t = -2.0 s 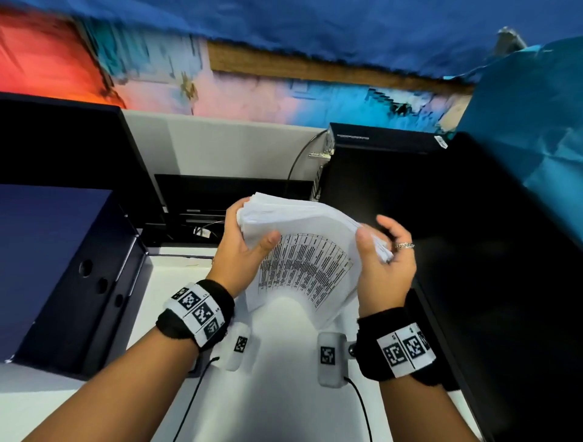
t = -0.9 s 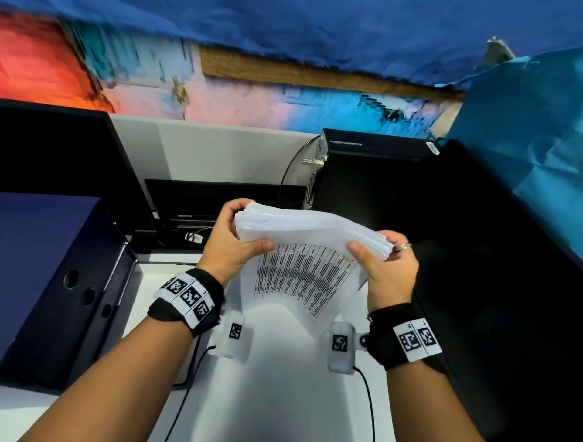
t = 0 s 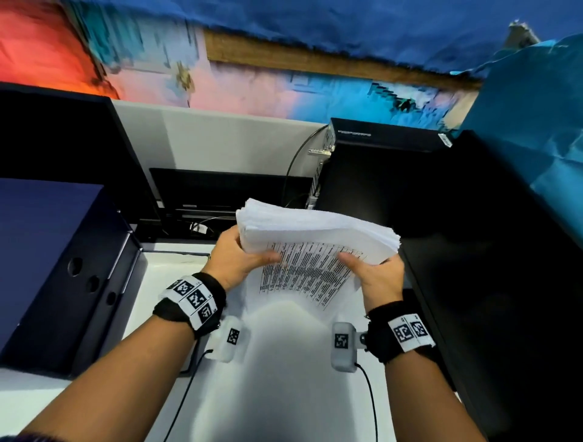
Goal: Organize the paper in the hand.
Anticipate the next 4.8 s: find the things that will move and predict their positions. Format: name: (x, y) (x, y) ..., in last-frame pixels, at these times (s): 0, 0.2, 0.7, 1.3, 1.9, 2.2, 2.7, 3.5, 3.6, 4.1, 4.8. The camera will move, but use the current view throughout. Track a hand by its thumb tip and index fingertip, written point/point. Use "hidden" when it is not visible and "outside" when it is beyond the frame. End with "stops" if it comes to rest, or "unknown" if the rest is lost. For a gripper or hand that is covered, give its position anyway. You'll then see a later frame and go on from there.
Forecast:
stack of printed white paper: (312, 258) (310, 256) (310, 256) (315, 254) (316, 249) (316, 247) (326, 255) (320, 245) (318, 245) (314, 249) (317, 239)
left hand: (281, 262)/(272, 231) (280, 254)/(274, 234) (270, 237)/(257, 194) (283, 254)/(263, 204) (287, 227)/(267, 202) (285, 227)/(271, 200) (267, 239)/(277, 239) (288, 251)/(271, 232) (290, 252)/(275, 232) (285, 265)/(278, 250) (289, 210)/(269, 189)
right hand: (335, 258)/(352, 241) (334, 261)/(347, 244) (337, 261)/(357, 239) (337, 262)/(350, 244) (407, 227)/(388, 215) (375, 238)/(373, 233) (324, 258)/(346, 247) (324, 263)/(347, 248) (324, 265)/(342, 249) (323, 273)/(335, 259) (355, 225)/(374, 211)

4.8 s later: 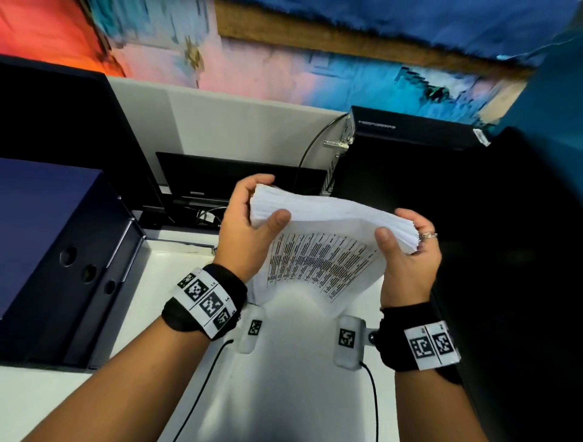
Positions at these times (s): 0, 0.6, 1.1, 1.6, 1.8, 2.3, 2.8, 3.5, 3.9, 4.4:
stack of printed white paper: (325, 244) (324, 243) (319, 253) (284, 248) (306, 246) (310, 271) (311, 276) (309, 282) (306, 239) (316, 260)
left hand: (295, 212)/(276, 184) (289, 237)/(266, 209) (296, 216)/(242, 132) (228, 215)/(231, 200) (238, 223)/(236, 212) (251, 248)/(251, 239) (240, 231)/(254, 228) (259, 256)/(262, 244) (252, 229)/(186, 175) (281, 251)/(271, 234)
right hand: (370, 230)/(393, 216) (341, 265)/(358, 248) (341, 254)/(353, 250) (350, 258)/(409, 248) (362, 251)/(378, 248) (364, 289)/(380, 283) (382, 281)/(395, 274) (333, 286)/(344, 257) (345, 254)/(352, 247) (342, 272)/(356, 264)

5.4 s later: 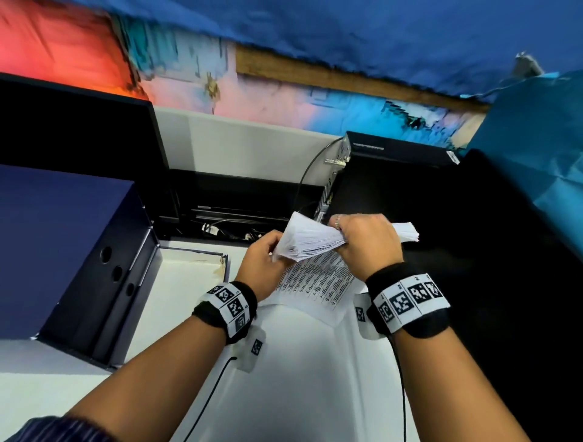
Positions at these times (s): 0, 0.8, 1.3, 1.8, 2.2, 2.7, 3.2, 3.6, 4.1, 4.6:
stack of printed white paper: (321, 264) (320, 282) (317, 280) (316, 278) (318, 290) (318, 240) (325, 270) (330, 266) stops
left hand: (298, 255)/(293, 242) (272, 262)/(265, 261) (255, 246)/(263, 247) (268, 248)/(262, 239) (271, 270)/(267, 265) (278, 225)/(267, 207) (296, 261)/(289, 248) (292, 220)/(295, 213) (315, 255)/(299, 218) (312, 249)/(295, 223)
right hand: (332, 241)/(333, 235) (361, 298)/(371, 291) (386, 281)/(390, 279) (373, 281)/(383, 281) (337, 285)/(344, 264) (350, 249)/(358, 236) (344, 284)/(357, 274) (393, 247)/(389, 247) (363, 265)/(382, 246) (355, 266)/(371, 249)

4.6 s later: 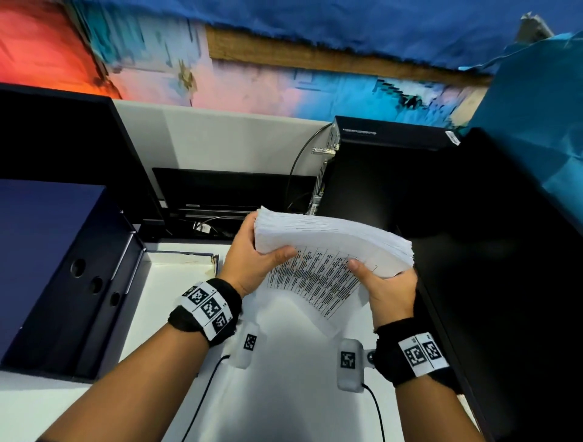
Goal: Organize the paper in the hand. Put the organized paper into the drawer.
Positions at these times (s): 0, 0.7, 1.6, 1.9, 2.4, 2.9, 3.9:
stack of printed white paper: (325, 264) (307, 279) (293, 314) (298, 303) (306, 305) (325, 337) (325, 334)
left hand: (298, 249)/(281, 220) (281, 273)/(270, 266) (258, 297)/(247, 300) (257, 300)/(248, 303) (271, 308)/(259, 315) (264, 294)/(264, 302) (263, 317)/(246, 323)
right hand: (347, 264)/(365, 244) (334, 292)/(343, 283) (331, 324)/(330, 319) (375, 306)/(352, 311) (342, 332)/(356, 335) (370, 354)/(384, 345) (375, 345)/(377, 344)

